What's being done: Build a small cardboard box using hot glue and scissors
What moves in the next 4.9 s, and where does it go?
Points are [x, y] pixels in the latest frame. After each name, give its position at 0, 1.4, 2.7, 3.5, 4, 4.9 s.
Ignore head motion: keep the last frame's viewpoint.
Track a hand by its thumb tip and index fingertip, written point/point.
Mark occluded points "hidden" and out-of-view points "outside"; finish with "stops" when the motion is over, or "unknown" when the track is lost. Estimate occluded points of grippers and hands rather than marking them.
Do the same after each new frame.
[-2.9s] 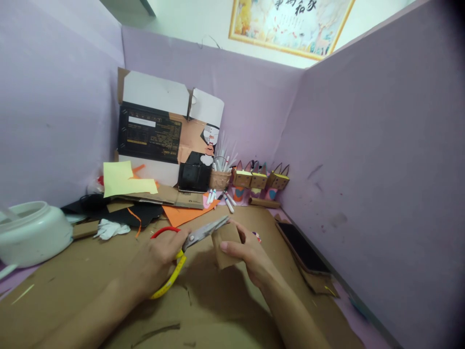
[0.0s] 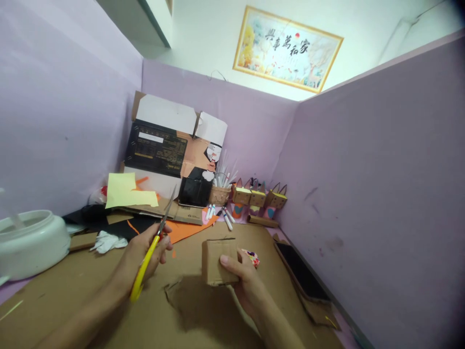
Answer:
scissors with red and yellow handles: [158, 236] [179, 241] [187, 259] stops
small brown cardboard box: [219, 261] [206, 270] [231, 249] [227, 252] [227, 253] [223, 258]
left hand: [174, 236]/[169, 233] [193, 270]/[196, 240] [180, 263]/[193, 244] [169, 265]/[191, 243] [172, 266]/[191, 251] [170, 265]/[188, 256]
right hand: [221, 260]/[220, 242] [223, 273]/[219, 240] [240, 262]/[240, 226] [232, 270]/[237, 229] [232, 270]/[237, 228] [226, 281]/[232, 231]

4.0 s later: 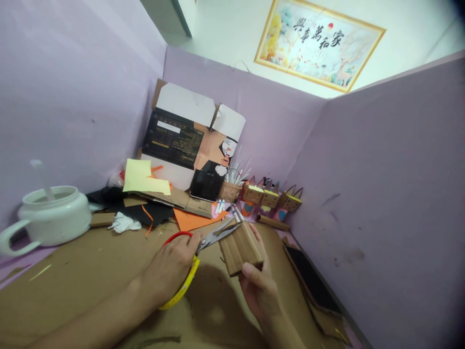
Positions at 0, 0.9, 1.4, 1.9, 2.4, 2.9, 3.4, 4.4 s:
scissors with red and yellow handles: [196, 251] [196, 252] [196, 253] [196, 253] [196, 254] [195, 254] [187, 236] [196, 247]
small brown cardboard box: [240, 248] [235, 252] [236, 253] [235, 253] [236, 252] [235, 251] [242, 246] [226, 255]
left hand: [183, 253]/[201, 242] [181, 252]/[198, 246] [181, 253]/[197, 251] [186, 254]/[200, 247] [184, 250]/[197, 247] [184, 254]/[197, 250] [196, 235]/[196, 237] [219, 283]/[210, 238]
right hand: [246, 266]/[251, 225] [239, 276]/[245, 227] [240, 275]/[244, 228] [238, 275]/[245, 227] [238, 271]/[245, 228] [237, 269]/[245, 227] [250, 258]/[244, 227] [231, 250]/[216, 243]

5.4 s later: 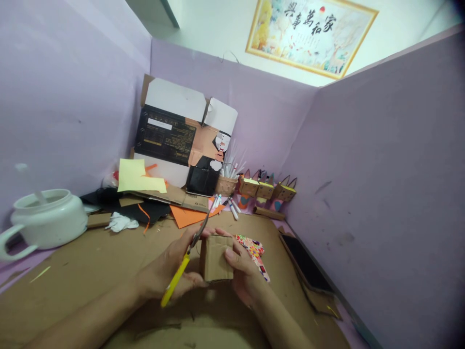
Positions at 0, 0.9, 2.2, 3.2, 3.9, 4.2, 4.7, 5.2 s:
scissors with red and yellow handles: [188, 252] hidden [185, 230] hidden [197, 245] [185, 232] [192, 247] [189, 249]
small brown cardboard box: [217, 258] [215, 256] [235, 234] [224, 241] [218, 251] [240, 241] [234, 247] [232, 249]
right hand: [226, 253]/[220, 231] [226, 262]/[217, 226] [253, 231]/[231, 229] [233, 232]/[212, 230] [228, 244]/[218, 236] [243, 231]/[230, 231] [241, 235]/[230, 232] [239, 237]/[231, 232]

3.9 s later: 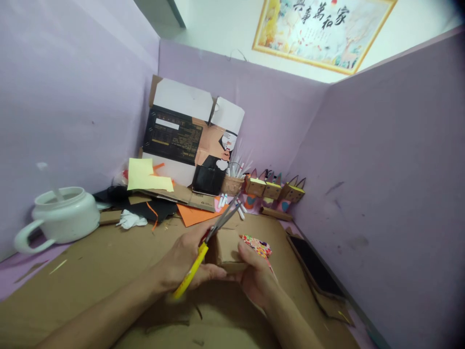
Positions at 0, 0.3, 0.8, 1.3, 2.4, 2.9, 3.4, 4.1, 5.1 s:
scissors with red and yellow handles: [206, 243] [194, 230] [200, 245] [197, 247] [195, 245] [180, 231] [169, 235] stops
small brown cardboard box: [226, 250] [248, 241] [242, 246] [240, 248] [238, 247] [248, 244] [236, 239] [220, 250] [217, 238]
left hand: [223, 270]/[222, 230] [206, 232]/[208, 223] [190, 243]/[207, 227] [183, 241]/[201, 232] [182, 244]/[194, 245] [181, 232]/[182, 230] [199, 225]/[195, 207] [217, 234]/[220, 228] [218, 249]/[217, 216]
right hand: [236, 243]/[225, 235] [251, 231]/[237, 230] [248, 235]/[238, 231] [246, 236]/[238, 232] [243, 235]/[239, 235] [252, 231]/[235, 230] [245, 238]/[245, 220] [232, 231]/[228, 220] [211, 263]/[223, 228]

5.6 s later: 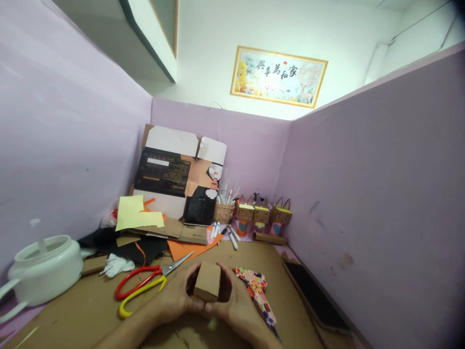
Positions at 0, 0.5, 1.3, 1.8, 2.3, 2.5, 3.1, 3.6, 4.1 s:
small brown cardboard box: [208, 281] [212, 272] [218, 286] [207, 297] [219, 273] [213, 279] [207, 280] [192, 270] [192, 275]
colorful patterned hot glue gun: [254, 285] [254, 285] [254, 285] [254, 285] [254, 285] [254, 285] [252, 287] [250, 288] [239, 265]
left hand: [210, 313]/[217, 271] [208, 298]/[206, 256] [206, 266]/[209, 255] [197, 259]/[205, 254] [216, 285]/[209, 254] [205, 282]/[207, 258] [202, 270]/[202, 264] [187, 262]/[182, 263] [190, 262]/[189, 260]
right hand: [204, 311]/[210, 265] [211, 291]/[222, 259] [231, 265]/[222, 258] [222, 271]/[211, 266] [236, 258]/[223, 252] [228, 273]/[225, 258] [234, 268]/[233, 256] [247, 297]/[259, 285] [226, 280]/[231, 272]

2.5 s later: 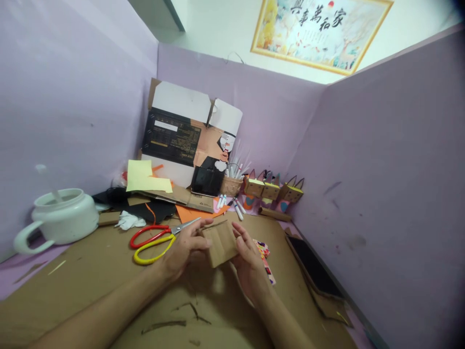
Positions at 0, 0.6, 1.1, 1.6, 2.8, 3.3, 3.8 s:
small brown cardboard box: [220, 241] [214, 241] [199, 232] [199, 235] [205, 245] stops
colorful patterned hot glue gun: [262, 252] [257, 252] [253, 252] [247, 232] [237, 245] stops
left hand: [213, 243]/[214, 223] [210, 232]/[209, 228] [195, 224]/[190, 225] [198, 224]/[197, 223] [206, 239]/[204, 231] [211, 239]/[202, 223] [209, 239]/[200, 222]
right hand: [237, 237]/[232, 225] [241, 234]/[240, 224] [249, 260]/[261, 251] [233, 244]/[238, 238] [234, 256]/[224, 253] [236, 255]/[228, 256] [237, 254]/[232, 260]

